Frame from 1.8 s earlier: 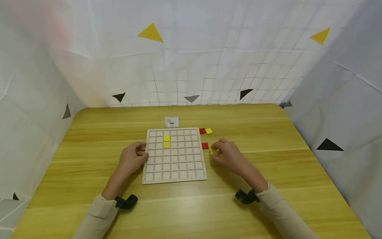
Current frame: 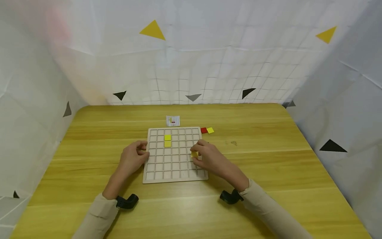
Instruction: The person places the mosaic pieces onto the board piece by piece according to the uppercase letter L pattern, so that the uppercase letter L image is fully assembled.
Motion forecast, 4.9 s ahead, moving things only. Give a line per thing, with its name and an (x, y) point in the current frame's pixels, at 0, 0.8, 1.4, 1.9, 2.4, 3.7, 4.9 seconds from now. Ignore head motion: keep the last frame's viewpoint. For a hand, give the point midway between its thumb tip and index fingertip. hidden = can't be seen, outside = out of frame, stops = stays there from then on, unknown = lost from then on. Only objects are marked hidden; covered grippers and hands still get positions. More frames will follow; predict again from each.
yellow square tile: (195, 154) (186, 153) (177, 154) (173, 152) (170, 151) stops
right hand: (196, 156) (187, 155) (178, 155) (174, 154) (171, 152) (169, 152) (184, 153)

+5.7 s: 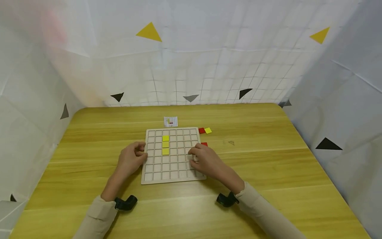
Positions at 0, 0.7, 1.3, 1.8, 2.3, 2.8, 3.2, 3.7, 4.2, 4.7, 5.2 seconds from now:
right hand: (194, 158) (205, 159) (212, 156) (215, 150) (217, 144) (216, 139) (214, 134) (211, 130) (210, 132) (211, 132) (213, 133)

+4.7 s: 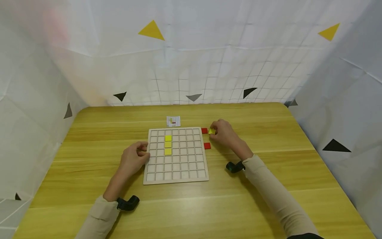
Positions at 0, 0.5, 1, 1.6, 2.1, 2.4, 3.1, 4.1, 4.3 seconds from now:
yellow square tile: (212, 131) (214, 132) (218, 135) (220, 141) (220, 145) (219, 148) (211, 155) (195, 157) (192, 158)
right hand: (214, 132) (216, 133) (220, 135) (222, 142) (222, 147) (222, 150) (214, 156) (198, 159) (194, 160)

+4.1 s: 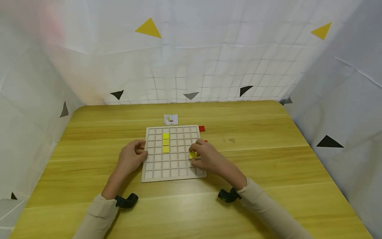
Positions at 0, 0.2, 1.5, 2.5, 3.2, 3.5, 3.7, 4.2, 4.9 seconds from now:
yellow square tile: (193, 155) (190, 155) (172, 157) (166, 157) stops
right hand: (195, 157) (192, 158) (174, 159) (167, 158) (167, 158) (167, 158) (168, 158) (174, 159) (187, 159)

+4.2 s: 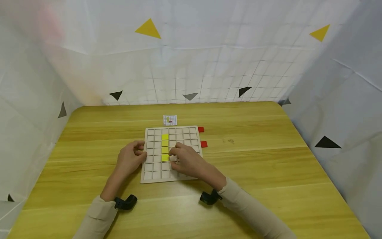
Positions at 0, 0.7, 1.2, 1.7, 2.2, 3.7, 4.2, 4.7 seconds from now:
right hand: (174, 160) (186, 160) (197, 159) (205, 158) (209, 154) (206, 145) (206, 146) (209, 146)

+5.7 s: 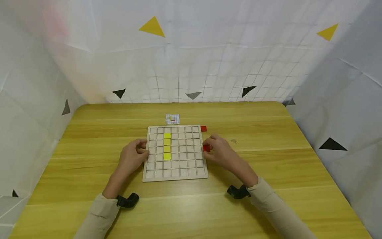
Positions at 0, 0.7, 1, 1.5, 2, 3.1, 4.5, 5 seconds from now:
red square tile: (206, 148) (198, 152) (194, 153) (188, 154) (183, 154) (175, 154) stops
right hand: (207, 150) (200, 153) (196, 155) (189, 156) (184, 157) (176, 157) (177, 157) (184, 156)

